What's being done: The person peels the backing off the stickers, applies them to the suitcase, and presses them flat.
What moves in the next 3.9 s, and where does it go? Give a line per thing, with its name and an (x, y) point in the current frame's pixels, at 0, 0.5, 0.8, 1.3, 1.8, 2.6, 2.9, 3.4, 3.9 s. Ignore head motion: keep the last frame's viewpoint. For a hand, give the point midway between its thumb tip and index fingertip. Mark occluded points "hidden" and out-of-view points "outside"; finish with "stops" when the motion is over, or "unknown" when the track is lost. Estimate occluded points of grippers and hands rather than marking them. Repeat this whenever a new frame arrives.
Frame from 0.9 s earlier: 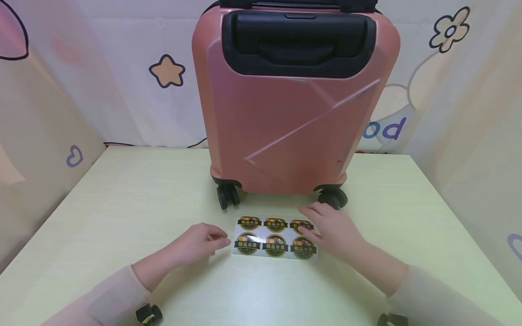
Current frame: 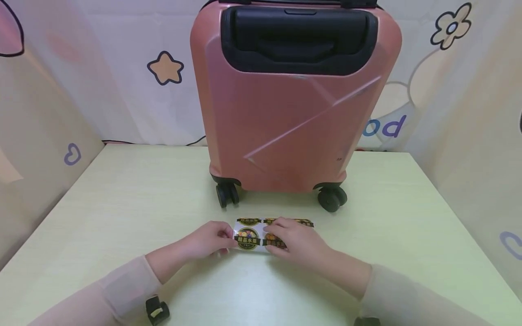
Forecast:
white sticker backing sheet: (274, 235) (277, 230) (281, 229) (283, 228) (282, 228) (281, 226) (281, 227) (279, 227) (277, 227)
round black and gold sticker: (247, 239) (251, 230) (255, 229) (257, 229) (257, 229) (256, 227) (255, 227) (260, 223) (266, 218)
round black and gold sticker: (249, 221) (251, 216) (256, 216) (258, 215) (257, 217) (255, 214) (256, 217) (253, 216) (251, 211)
left hand: (240, 238) (245, 231) (251, 232) (254, 232) (255, 233) (253, 232) (251, 233) (249, 237) (246, 238)
right hand: (268, 234) (261, 231) (257, 232) (257, 233) (259, 233) (260, 232) (260, 231) (264, 223) (266, 220)

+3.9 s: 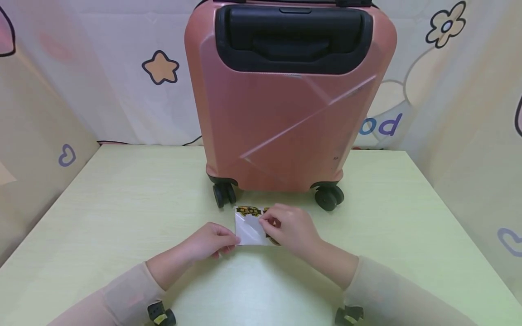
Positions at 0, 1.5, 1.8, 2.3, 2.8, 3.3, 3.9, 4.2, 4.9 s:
round black and gold sticker: (263, 217) (261, 215) (259, 213) (261, 207) (258, 197) (244, 187) (232, 149) (233, 138) (230, 111)
left hand: (244, 238) (249, 220) (256, 213) (258, 209) (252, 203) (241, 193) (228, 159) (227, 149) (225, 122)
right hand: (263, 219) (271, 212) (270, 210) (267, 213) (267, 209) (292, 144) (297, 73) (295, 79) (286, 86)

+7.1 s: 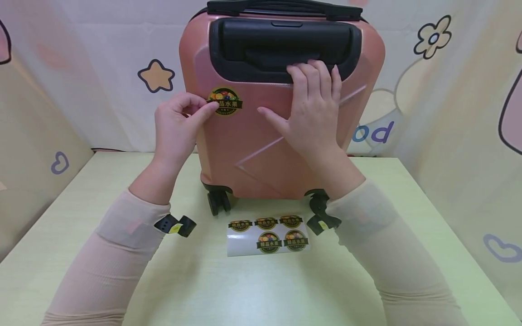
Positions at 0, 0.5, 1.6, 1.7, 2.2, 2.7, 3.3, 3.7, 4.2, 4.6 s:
left hand: (220, 110) (220, 108) (209, 90) (207, 89) (207, 80) (215, 81) (216, 80) (212, 78) (218, 89) (242, 114)

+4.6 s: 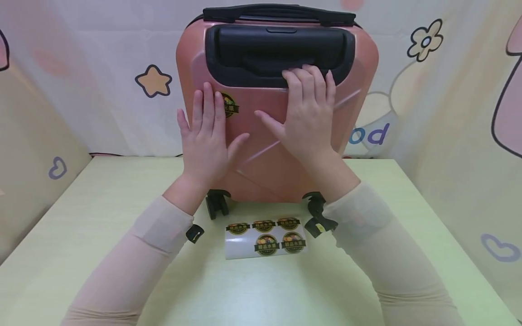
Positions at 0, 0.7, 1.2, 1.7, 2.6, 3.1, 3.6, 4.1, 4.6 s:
left hand: (239, 117) (250, 124) (230, 118) (234, 119) unknown

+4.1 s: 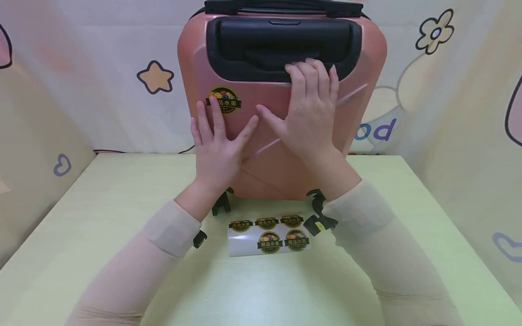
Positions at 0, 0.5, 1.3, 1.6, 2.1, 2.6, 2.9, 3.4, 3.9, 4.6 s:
left hand: (255, 133) (259, 136) (257, 141) (255, 146) (257, 151) (253, 161) (251, 165) (247, 176) (246, 187) (242, 199)
right hand: (277, 90) (276, 90) (277, 89) (278, 90) (280, 96) (276, 138) (275, 152) (272, 169) (271, 183) (269, 197)

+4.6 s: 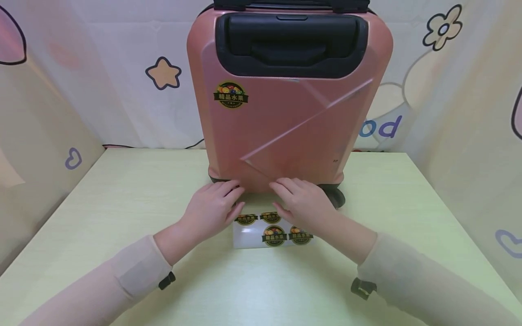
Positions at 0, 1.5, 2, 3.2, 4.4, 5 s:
left hand: (247, 194) (238, 216) (236, 220) (247, 217) (253, 220) (253, 223)
right hand: (274, 192) (266, 213) (264, 215) (260, 216) stops

